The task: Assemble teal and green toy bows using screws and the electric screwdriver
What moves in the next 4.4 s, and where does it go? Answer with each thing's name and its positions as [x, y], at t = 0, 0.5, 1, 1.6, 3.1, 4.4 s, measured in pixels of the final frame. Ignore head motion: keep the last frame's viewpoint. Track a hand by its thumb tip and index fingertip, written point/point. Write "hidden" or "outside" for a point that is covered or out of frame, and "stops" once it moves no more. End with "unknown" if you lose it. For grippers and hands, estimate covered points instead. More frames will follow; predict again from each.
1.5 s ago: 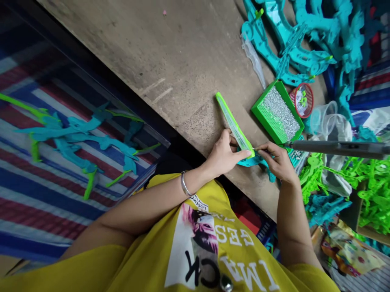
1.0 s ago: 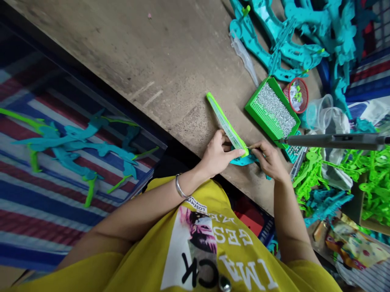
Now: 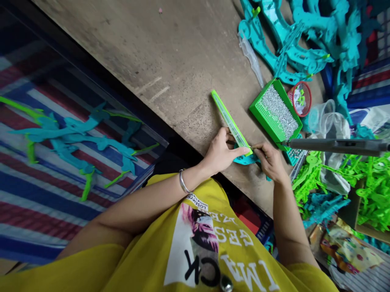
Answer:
teal bow body half: [254, 159] [256, 157] [279, 169] stops
small red-handled screwdriver: [256, 148] [257, 150] [251, 140] [252, 142] [250, 153] [248, 151]
left hand: [249, 151]/[237, 134] [245, 151]/[235, 134] [242, 153]/[233, 133] [239, 154]/[231, 133] [242, 150]/[231, 134] [241, 148]/[232, 136]
right hand: [255, 150]/[251, 152] [262, 152]/[258, 155] [241, 157]/[243, 141] [250, 154]/[248, 144] [258, 159]/[250, 162] [254, 152]/[250, 153]

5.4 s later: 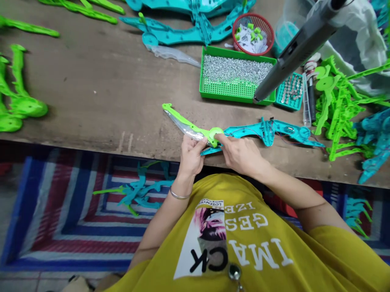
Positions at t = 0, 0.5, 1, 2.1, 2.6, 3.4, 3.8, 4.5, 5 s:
small red-handled screwdriver: hidden hidden hidden hidden hidden hidden [219, 125] [228, 150] [231, 151]
right hand: [225, 148]/[217, 141] [230, 141]/[228, 139] [212, 150]/[209, 130] [214, 155]/[209, 128] [210, 149]/[210, 131] [212, 144]/[213, 135] [222, 132]/[222, 127] [231, 152]/[226, 154] [235, 155]/[228, 155]

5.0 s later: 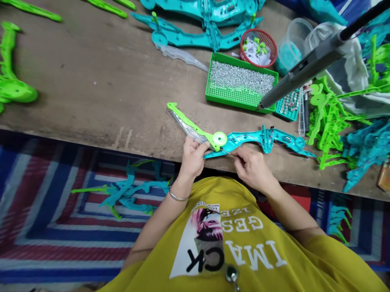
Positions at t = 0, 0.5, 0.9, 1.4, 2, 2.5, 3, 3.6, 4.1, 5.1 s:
green bow limb cover with round hub: [196, 129] [195, 128] [194, 128] [195, 128] [197, 127] [198, 130] [188, 90] [198, 110] stops
small red-handled screwdriver: [232, 155] [227, 155] [225, 154] [235, 143] [247, 131] [216, 118] hidden hidden [234, 114] [234, 114]
left hand: [213, 141]/[204, 134] [215, 141]/[204, 134] [216, 141]/[206, 133] [216, 141]/[205, 133] [214, 141]/[202, 133] [213, 141]/[203, 133] [213, 141]/[203, 132] [213, 143]/[201, 135] [208, 146]/[186, 136] [206, 150]/[204, 140]
right hand: [236, 159]/[229, 159] [232, 158]/[226, 159] [231, 157]/[225, 158] [226, 154]/[218, 141] [249, 133]/[242, 132] [219, 128]/[213, 120] [206, 98]/[195, 95] [218, 120]/[210, 119] [223, 140]/[220, 142] [213, 140]/[211, 143]

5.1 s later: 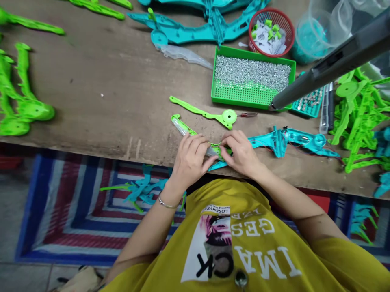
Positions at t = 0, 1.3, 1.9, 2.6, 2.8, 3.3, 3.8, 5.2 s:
green bow limb cover with round hub: [204, 114] [204, 114] [204, 114] [203, 112] [204, 112] [209, 128] [202, 139] [203, 138]
green bow limb half with clear blade: [196, 138] [197, 139] [198, 137] [197, 138] [197, 138] [201, 143] stops
left hand: [216, 157]/[213, 146] [215, 155]/[221, 148] [213, 157]/[225, 149] [217, 156]/[217, 136] [218, 156]/[214, 133] [197, 150]/[188, 130] [197, 147]/[197, 130] [205, 149]/[198, 127]
right hand: [222, 146]/[221, 149] [230, 148]/[228, 149] [239, 148]/[237, 148] [228, 129]/[220, 115] [227, 129]/[221, 114] [234, 154]/[233, 131] [224, 162]/[221, 141] [224, 163]/[217, 144]

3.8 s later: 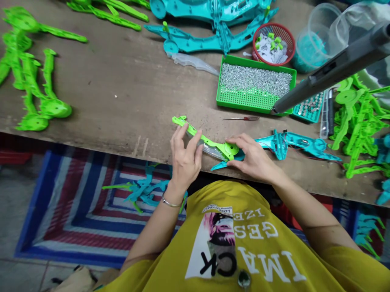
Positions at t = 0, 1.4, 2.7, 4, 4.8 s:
green bow limb cover with round hub: [206, 140] [207, 139] [212, 126] [203, 137] [210, 135]
green bow limb half with clear blade: [206, 147] [207, 145] [203, 139] [202, 144] [208, 145]
left hand: [201, 147]/[202, 131] [208, 149]/[203, 129] [225, 157]/[223, 148] [200, 149]/[197, 132] [209, 149]/[211, 132]
right hand: [226, 163]/[224, 142] [226, 164]/[220, 145] [230, 138]/[225, 130] [220, 154]/[217, 145] [225, 152]/[224, 139]

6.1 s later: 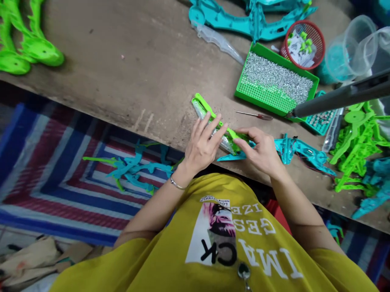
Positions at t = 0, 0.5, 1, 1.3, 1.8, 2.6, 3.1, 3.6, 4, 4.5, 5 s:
green bow limb cover with round hub: [219, 123] [220, 123] [218, 124] [218, 125] [218, 126] [216, 125] [215, 128] [217, 127] [214, 128] [215, 133] [217, 134]
green bow limb half with clear blade: [215, 130] [216, 130] [214, 130] [214, 130] [214, 131] [213, 131] [211, 134] [212, 133] [209, 134] [211, 138] [214, 142]
teal bow body half: [285, 148] [285, 148] [285, 148] [285, 148] [285, 148] [285, 148] [285, 148] [292, 150] [300, 152] [295, 147] [295, 147]
left hand: [220, 140]/[229, 125] [221, 140]/[227, 123] [221, 140]/[226, 120] [221, 141]/[226, 121] [222, 141]/[226, 121] [230, 153]/[232, 139] [228, 156]/[230, 140] [233, 158]/[208, 129] [239, 152]/[227, 143] [231, 137]/[219, 131] [215, 107]/[207, 111]
right hand: [235, 139]/[234, 134] [236, 150]/[231, 134] [235, 152]/[231, 136] [234, 154]/[230, 137] [235, 155]/[231, 138] [237, 143]/[233, 134] [236, 144]/[235, 140] [237, 149]/[234, 137] [239, 155]/[236, 146] [239, 154]/[236, 150] [238, 155]/[233, 150]

